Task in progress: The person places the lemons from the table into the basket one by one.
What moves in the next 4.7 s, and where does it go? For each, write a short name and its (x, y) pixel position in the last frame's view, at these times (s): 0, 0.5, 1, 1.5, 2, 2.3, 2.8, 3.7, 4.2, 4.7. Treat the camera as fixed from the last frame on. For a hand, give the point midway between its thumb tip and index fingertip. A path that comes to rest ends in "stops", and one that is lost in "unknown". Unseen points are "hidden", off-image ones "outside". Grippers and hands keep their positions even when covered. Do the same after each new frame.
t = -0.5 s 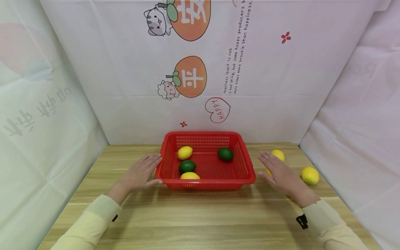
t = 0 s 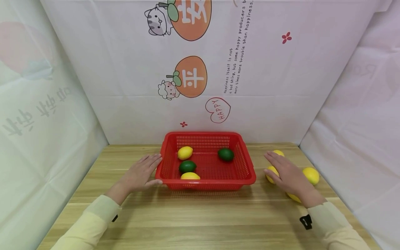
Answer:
yellow lemon: (297, 194) (297, 194) (297, 194) (297, 194) (297, 194) (296, 191) (296, 192) (296, 192) (296, 189) (296, 182)
right hand: (269, 164) (274, 166) (283, 172) (289, 178) (292, 186) (292, 187) (292, 191) (293, 191) (295, 188) (296, 181)

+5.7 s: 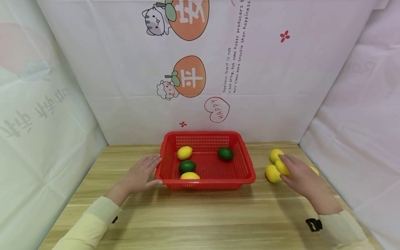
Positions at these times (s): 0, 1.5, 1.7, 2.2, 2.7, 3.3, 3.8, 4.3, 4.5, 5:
yellow lemon: (285, 168) (258, 161) (255, 161) (246, 161) (238, 162) (229, 161) (227, 161) (225, 161) stops
right hand: (284, 166) (259, 161) (255, 161) (247, 159) (239, 160) (230, 160) (228, 162) stops

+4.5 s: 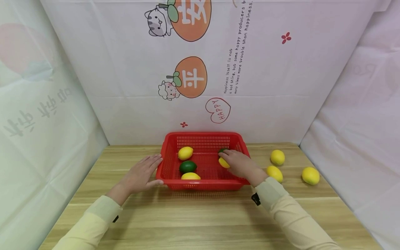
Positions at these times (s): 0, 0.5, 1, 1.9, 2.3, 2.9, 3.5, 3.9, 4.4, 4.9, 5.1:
yellow lemon: (226, 162) (225, 162) (215, 170) stops
right hand: (226, 163) (226, 163) (226, 162) (229, 160) (232, 158) (244, 153) (258, 153) (267, 155) (270, 160) (271, 164) (271, 165)

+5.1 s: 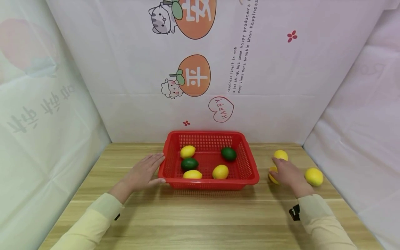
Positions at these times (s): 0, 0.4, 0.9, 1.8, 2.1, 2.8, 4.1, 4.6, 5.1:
yellow lemon: (277, 175) (277, 175) (277, 174) (276, 174) (276, 174) (276, 173) (269, 162) (268, 159) (267, 158)
right hand: (275, 165) (274, 166) (274, 168) (273, 171) (273, 171) (273, 170) (268, 160) (266, 157) (265, 155)

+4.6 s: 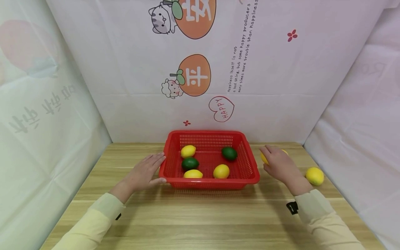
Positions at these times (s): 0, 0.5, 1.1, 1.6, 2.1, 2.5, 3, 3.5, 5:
yellow lemon: (269, 158) (268, 157) (264, 155) (256, 152) (247, 152) (243, 153) (237, 154) (233, 155) (223, 165)
right hand: (267, 157) (266, 155) (262, 153) (253, 151) (245, 152) (240, 153) (234, 155) stops

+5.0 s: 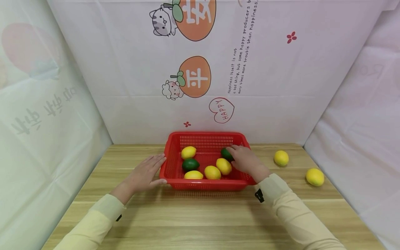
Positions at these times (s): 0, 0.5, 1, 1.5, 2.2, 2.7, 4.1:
right hand: (232, 156) (233, 156) (234, 156) (239, 152) (251, 148) (266, 149) (303, 155)

